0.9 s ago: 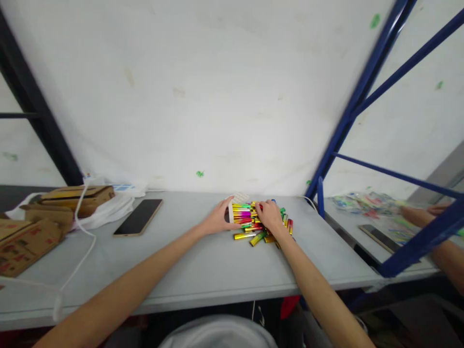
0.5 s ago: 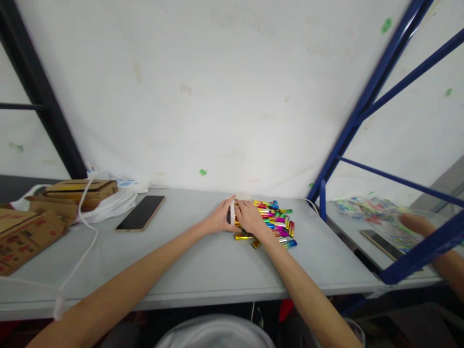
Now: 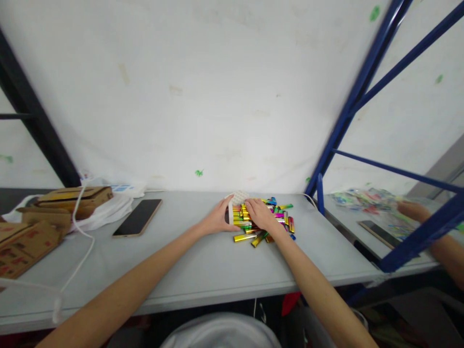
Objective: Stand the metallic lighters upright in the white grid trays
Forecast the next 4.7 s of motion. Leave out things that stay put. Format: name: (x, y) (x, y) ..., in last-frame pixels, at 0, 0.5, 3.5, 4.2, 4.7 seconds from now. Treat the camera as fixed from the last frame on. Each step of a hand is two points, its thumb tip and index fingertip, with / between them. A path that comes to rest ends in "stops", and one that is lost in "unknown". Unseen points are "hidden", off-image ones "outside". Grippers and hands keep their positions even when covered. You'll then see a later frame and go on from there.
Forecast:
white grid tray: (231, 212) (231, 211) (205, 215) (223, 218) (222, 216)
blue and gold lighter: hidden hidden hidden (273, 191) (266, 183)
left hand: (240, 231)/(236, 195) (240, 231)/(236, 195) (198, 226)/(201, 216) (214, 226)/(223, 216) (213, 226)/(213, 208)

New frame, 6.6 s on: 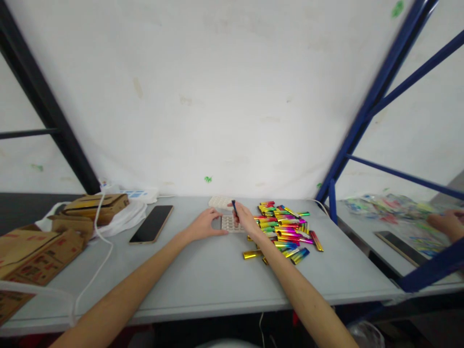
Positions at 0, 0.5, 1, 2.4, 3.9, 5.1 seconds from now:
blue and gold lighter: (235, 211) (225, 212) stops
red and gold lighter: hidden hidden hidden (258, 208) hidden (238, 215)
right hand: (235, 200)/(228, 209) (226, 210)/(225, 208) (231, 212)/(231, 208) (260, 212)/(260, 206) unknown

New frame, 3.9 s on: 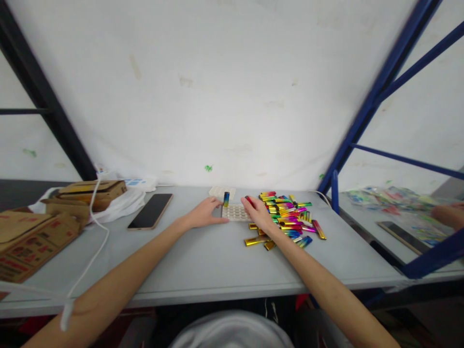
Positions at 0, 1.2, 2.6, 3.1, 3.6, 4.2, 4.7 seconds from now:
red and gold lighter: hidden (239, 202) (226, 200) stops
red and gold lighter: hidden hidden hidden (262, 199) (261, 193) (251, 190) hidden

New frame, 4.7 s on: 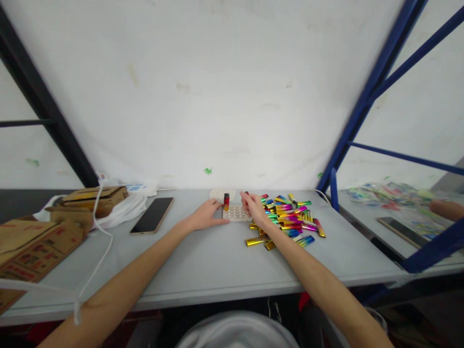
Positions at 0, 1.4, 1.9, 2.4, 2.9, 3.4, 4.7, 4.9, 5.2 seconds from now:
red and gold lighter: hidden (236, 203) (228, 206) stops
green and gold lighter: hidden hidden hidden hidden (255, 197) (255, 190) (241, 202) (240, 201) (235, 207)

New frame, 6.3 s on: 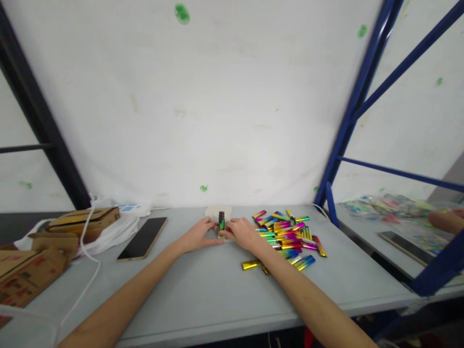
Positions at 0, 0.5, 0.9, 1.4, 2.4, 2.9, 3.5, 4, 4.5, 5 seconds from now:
white grid tray: (227, 237) (234, 231) (235, 231) (234, 230) (233, 230) (233, 231) (233, 232) (231, 234) (231, 234) (235, 231)
red and gold lighter: (259, 216) (259, 216) (258, 216) (252, 206) hidden (238, 223) (237, 221) (228, 226) (223, 230) (223, 230)
right hand: (220, 233)/(227, 232) (260, 212)/(255, 207) (258, 216)/(258, 218) (247, 207)/(248, 203) unknown

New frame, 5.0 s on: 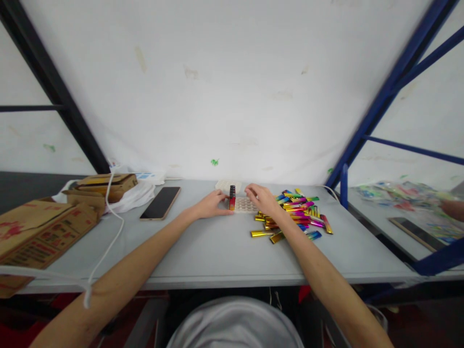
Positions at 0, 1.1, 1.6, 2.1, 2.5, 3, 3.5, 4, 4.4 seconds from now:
magenta and gold lighter: hidden (265, 198) (265, 199) (268, 197) (259, 185) (255, 192) (249, 194) (245, 195) (239, 197)
right hand: (246, 192)/(245, 193) (270, 197)/(267, 199) (268, 199)/(266, 202) (267, 198)/(266, 198) (257, 190)/(259, 187) (246, 187)/(252, 199) (241, 190)/(246, 200) (242, 190)/(246, 200) (240, 201)/(240, 201)

